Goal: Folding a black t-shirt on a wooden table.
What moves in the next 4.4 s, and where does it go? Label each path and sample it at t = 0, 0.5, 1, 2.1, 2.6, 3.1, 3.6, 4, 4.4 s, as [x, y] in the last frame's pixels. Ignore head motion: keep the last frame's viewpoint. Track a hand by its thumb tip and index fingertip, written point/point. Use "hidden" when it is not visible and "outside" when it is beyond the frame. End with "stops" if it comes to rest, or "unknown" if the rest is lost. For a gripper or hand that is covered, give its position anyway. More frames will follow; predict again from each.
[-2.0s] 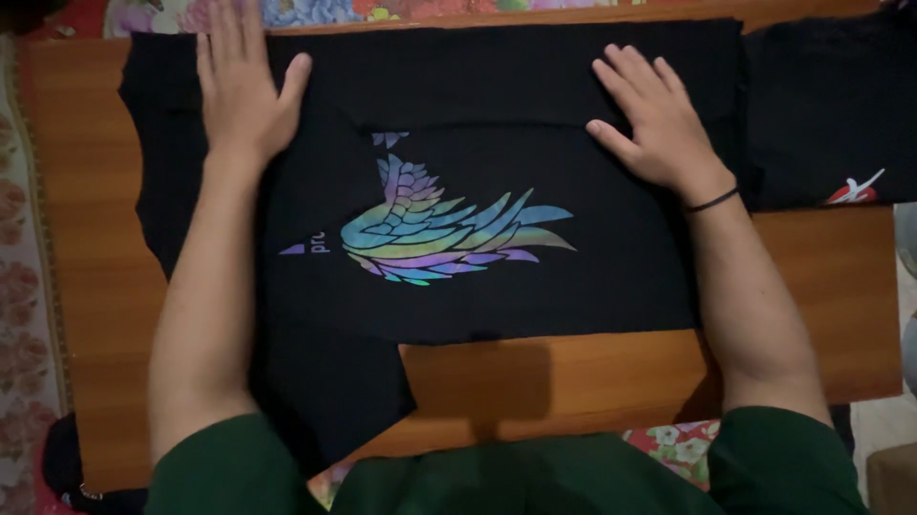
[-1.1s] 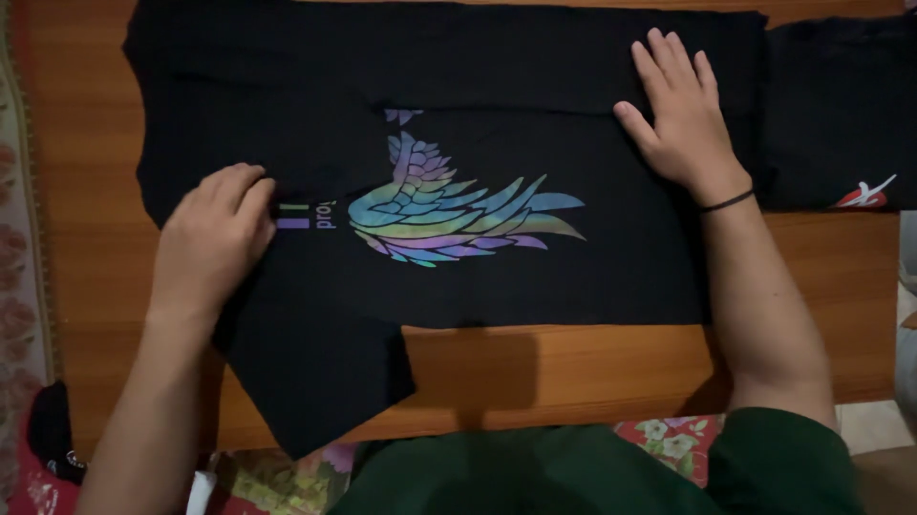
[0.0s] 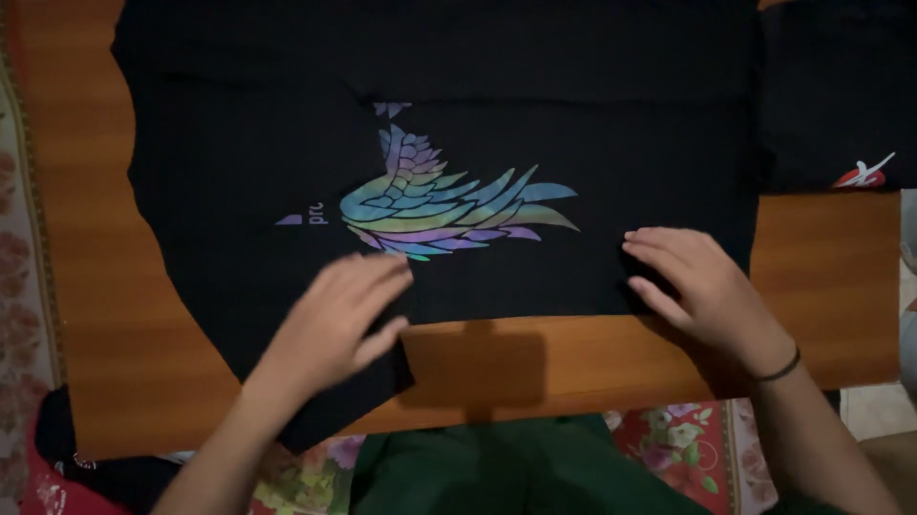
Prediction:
left hand: [406, 319]/[409, 273] [398, 284]/[399, 220] [359, 41]/outside [348, 34]/outside [406, 68]/outside [402, 60]/[385, 5] [268, 21]/outside [222, 22]/outside [486, 93]/[495, 20]
right hand: [636, 283]/[627, 245] [586, 230]/[587, 198] [639, 25]/outside [650, 19]/outside [641, 29]/outside [643, 33]/outside [666, 22]/outside [665, 21]/outside [636, 29]/outside

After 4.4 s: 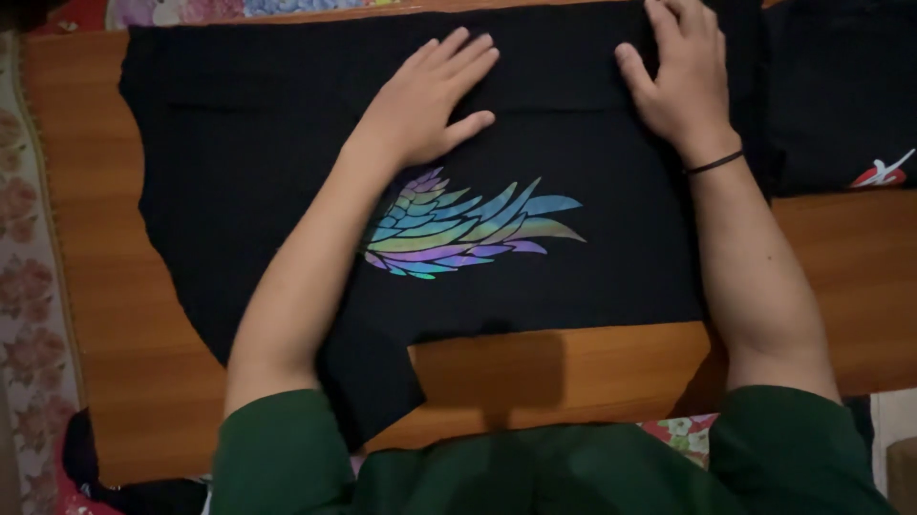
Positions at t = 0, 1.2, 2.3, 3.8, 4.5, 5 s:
left hand: [486, 113]/[492, 46] [408, 70]/[398, 6] [235, 110]/[172, 58] [336, 379]/[354, 339] [274, 353]/[270, 312] [136, 312]/[143, 270]
right hand: [627, 49]/outside [627, 47]/outside [624, 124]/[645, 60] [663, 313]/[659, 299] [696, 296]/[678, 263] [751, 262]/[744, 233]

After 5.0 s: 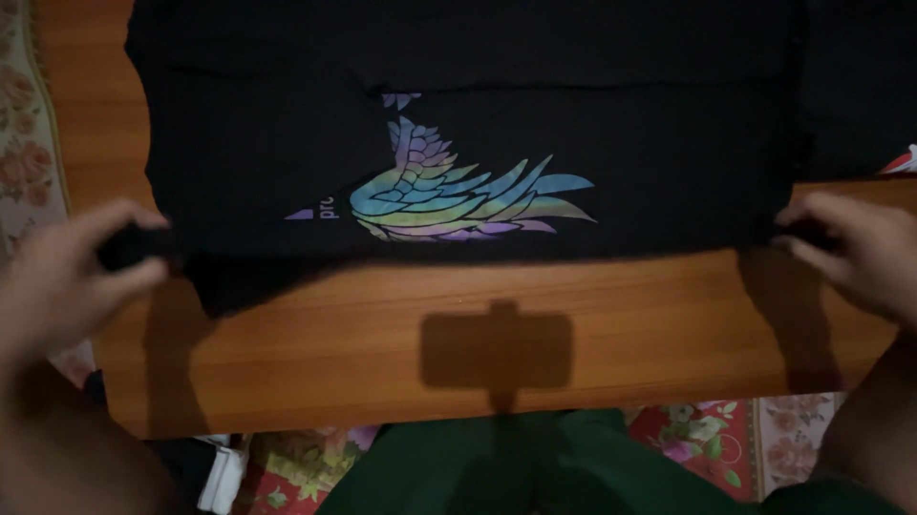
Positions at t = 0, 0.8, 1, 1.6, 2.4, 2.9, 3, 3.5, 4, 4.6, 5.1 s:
black t-shirt with iridescent wing print: [456, 134] [470, 81] stops
left hand: [151, 274]/[157, 231] [162, 1]/outside [183, 7]/outside [291, 201]/[290, 187] [184, 195]/[183, 184] [184, 176]/[174, 171] [191, 159]/[178, 164] [235, 121]/[200, 127] [178, 45]/[169, 44] [197, 23]/[211, 37] [208, 2]/[201, 8]
right hand: [792, 251]/[789, 219] [803, 65]/[801, 46] [791, 72]/[810, 39] [741, 201]/[738, 184] [768, 199]/[771, 181] [756, 201]/[769, 187] [757, 173]/[762, 151] [710, 113]/[711, 102] [720, 96]/[721, 81] [747, 117]/[747, 91] [726, 114]/[735, 85]

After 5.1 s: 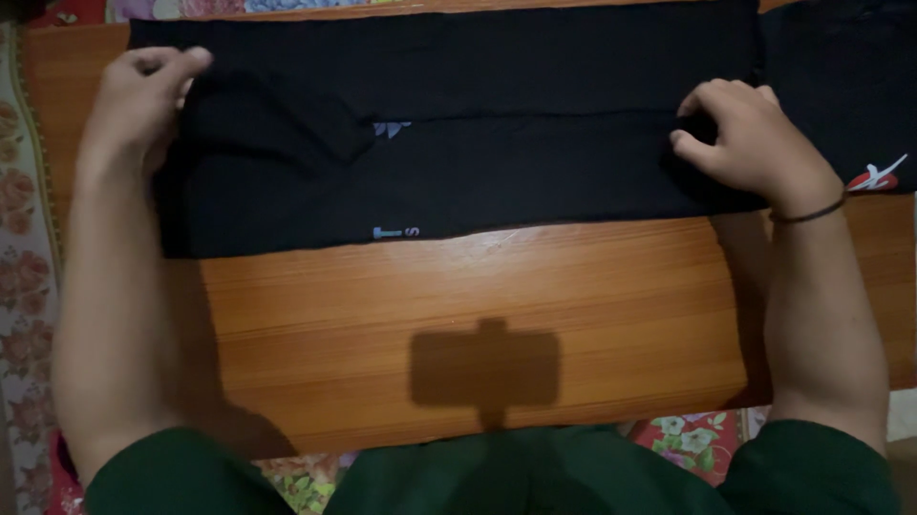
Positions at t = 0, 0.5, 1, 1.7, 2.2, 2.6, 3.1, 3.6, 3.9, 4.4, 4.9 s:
left hand: [195, 57]/[188, 61] [160, 10]/outside [307, 75]/[310, 64] [275, 123]/[231, 65] [180, 162]/[172, 168] [362, 227]/[344, 174] [440, 212]/[430, 207] [393, 250]/[383, 232] [480, 265]/[505, 202] [399, 261]/[401, 201] [266, 185]/[225, 131]
right hand: [684, 140]/[691, 113] [677, 133]/[679, 123] [678, 130]/[679, 120] [710, 100]/[706, 89] [643, 223]/[658, 156] [630, 221]/[649, 149] [569, 225]/[551, 181] [605, 233]/[615, 214] [538, 257]/[522, 201] [622, 250]/[636, 177] [660, 214]/[691, 154]

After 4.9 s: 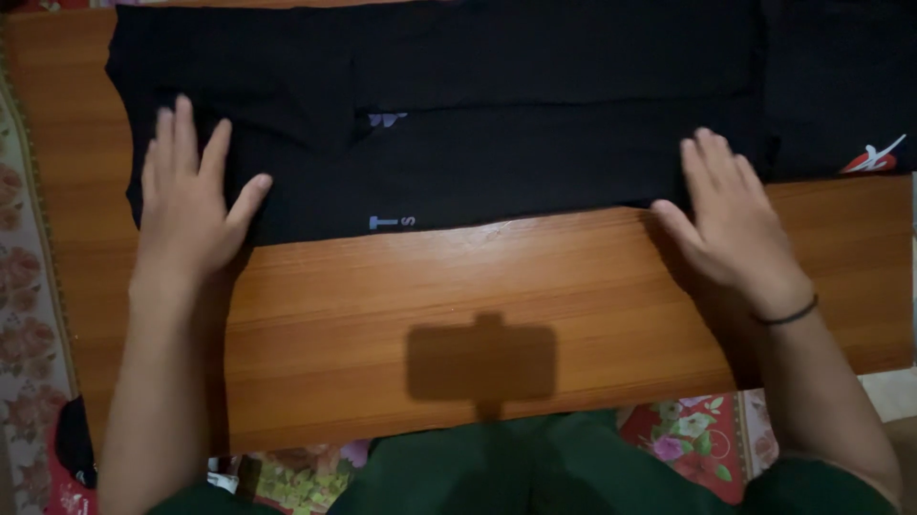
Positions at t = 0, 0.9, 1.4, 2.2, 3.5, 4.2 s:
left hand: [261, 176]/[219, 121] [323, 53]/[317, 41] [321, 111]/[304, 48] [219, 136]/[174, 91] [134, 137]/[114, 143] [143, 132]/[121, 140]
right hand: [662, 202]/[694, 140] [583, 180]/[580, 119] [596, 185]/[594, 120] [676, 164]/[705, 102] [646, 123]/[673, 62] [643, 123]/[672, 61]

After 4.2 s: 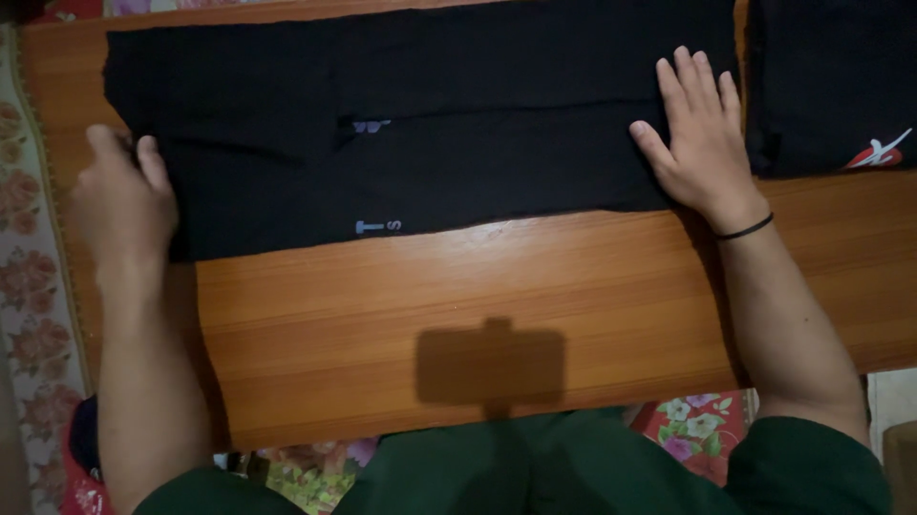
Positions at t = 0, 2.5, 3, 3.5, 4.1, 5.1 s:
black t-shirt with iridescent wing print: [426, 120] [381, 137] [367, 143] [321, 134] [318, 134] [304, 133]
left hand: [139, 144]/[118, 152] [668, 5]/outside unknown
right hand: [638, 123]/[666, 61] [690, 171]/[727, 127] [597, 190]/[575, 167] [433, 213]/[423, 203] [405, 222]/[377, 202] [400, 238]/[391, 206]

